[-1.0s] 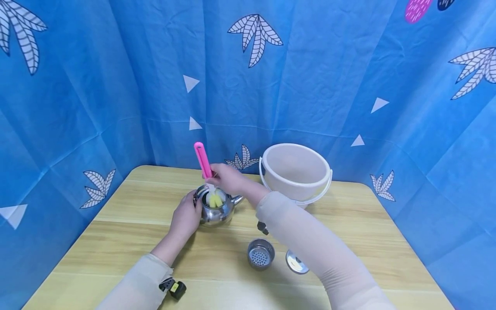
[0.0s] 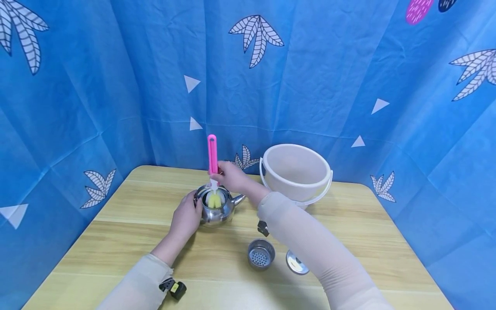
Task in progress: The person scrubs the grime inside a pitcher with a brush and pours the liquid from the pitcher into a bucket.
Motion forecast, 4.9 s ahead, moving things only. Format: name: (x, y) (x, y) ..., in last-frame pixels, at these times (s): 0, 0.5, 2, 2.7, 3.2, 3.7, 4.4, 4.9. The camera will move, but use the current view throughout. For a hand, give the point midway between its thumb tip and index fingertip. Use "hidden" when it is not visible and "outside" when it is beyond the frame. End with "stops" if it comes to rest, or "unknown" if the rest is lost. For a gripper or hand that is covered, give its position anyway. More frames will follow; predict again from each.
sponge brush with pink handle: (214, 176) (216, 175) (223, 178) (222, 180) (222, 182) (222, 185) (218, 187) (215, 190)
right hand: (206, 175) (209, 175) (216, 176) (216, 178) (215, 180) (213, 183) (210, 188) (206, 193)

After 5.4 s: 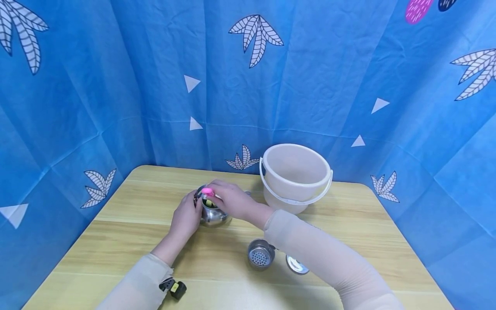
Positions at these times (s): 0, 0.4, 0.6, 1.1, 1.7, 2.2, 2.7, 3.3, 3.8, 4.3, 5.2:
sponge brush with pink handle: (208, 195) (206, 197) (206, 198) (202, 196) (204, 191) (204, 187) (207, 182) (211, 179) (214, 177) (217, 175) (220, 175)
right hand: (201, 197) (199, 198) (197, 198) (195, 198) (196, 195) (198, 192) (199, 185) (202, 180) (206, 176) (209, 173) (212, 171)

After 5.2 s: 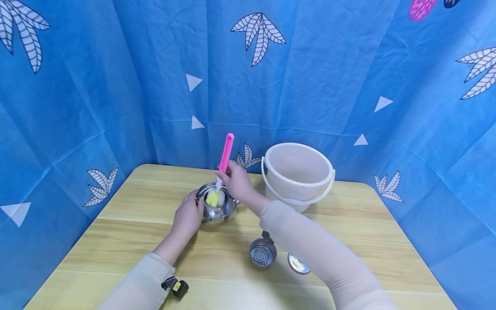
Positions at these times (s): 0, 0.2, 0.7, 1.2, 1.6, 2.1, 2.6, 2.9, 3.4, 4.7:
sponge brush with pink handle: (222, 174) (222, 174) (223, 174) (224, 176) (224, 177) (222, 180) (220, 183) (218, 185) (214, 189) (208, 192)
right hand: (214, 170) (214, 170) (216, 170) (217, 172) (217, 175) (214, 177) (212, 181) (210, 184) (207, 190) (199, 194)

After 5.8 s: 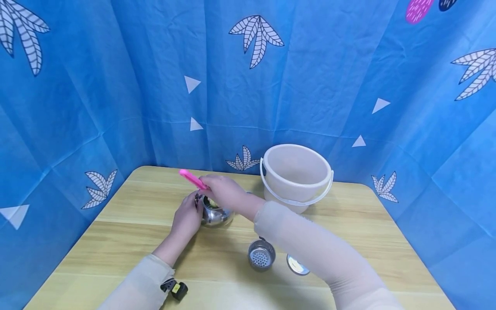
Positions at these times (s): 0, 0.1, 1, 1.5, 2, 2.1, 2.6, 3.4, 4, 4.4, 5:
sponge brush with pink handle: (204, 188) (205, 185) (210, 177) (212, 176) (215, 174) (216, 174) (219, 174) (222, 175) stops
right hand: (197, 192) (197, 190) (201, 180) (204, 178) (206, 174) (207, 174) (209, 174) (214, 172) stops

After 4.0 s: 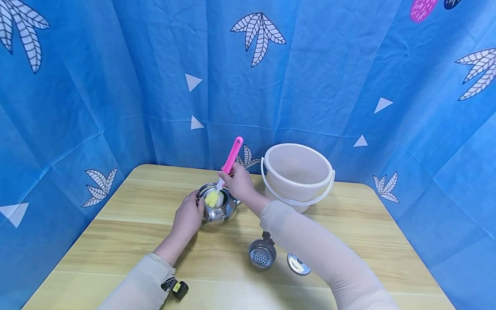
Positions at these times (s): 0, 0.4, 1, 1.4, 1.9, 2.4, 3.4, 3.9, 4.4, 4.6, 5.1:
sponge brush with pink handle: (225, 175) (225, 175) (226, 175) (227, 174) (227, 174) (228, 171) (230, 168) (233, 165) (237, 163) (239, 162) (245, 160)
right hand: (217, 172) (218, 172) (218, 172) (219, 172) (220, 169) (219, 168) (222, 163) (226, 159) (229, 156) (232, 155) (238, 153)

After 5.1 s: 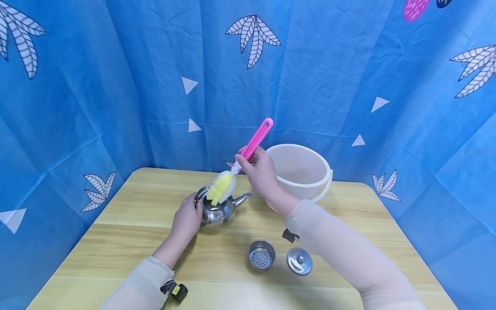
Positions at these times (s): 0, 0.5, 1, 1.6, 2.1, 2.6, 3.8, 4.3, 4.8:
sponge brush with pink handle: (242, 161) (253, 164) (270, 165) (288, 171) (308, 180) (324, 186) (350, 197) (352, 198) (351, 202)
right hand: (234, 154) (246, 157) (263, 158) (283, 163) (304, 171) (321, 178) (349, 189) (350, 191) (350, 194)

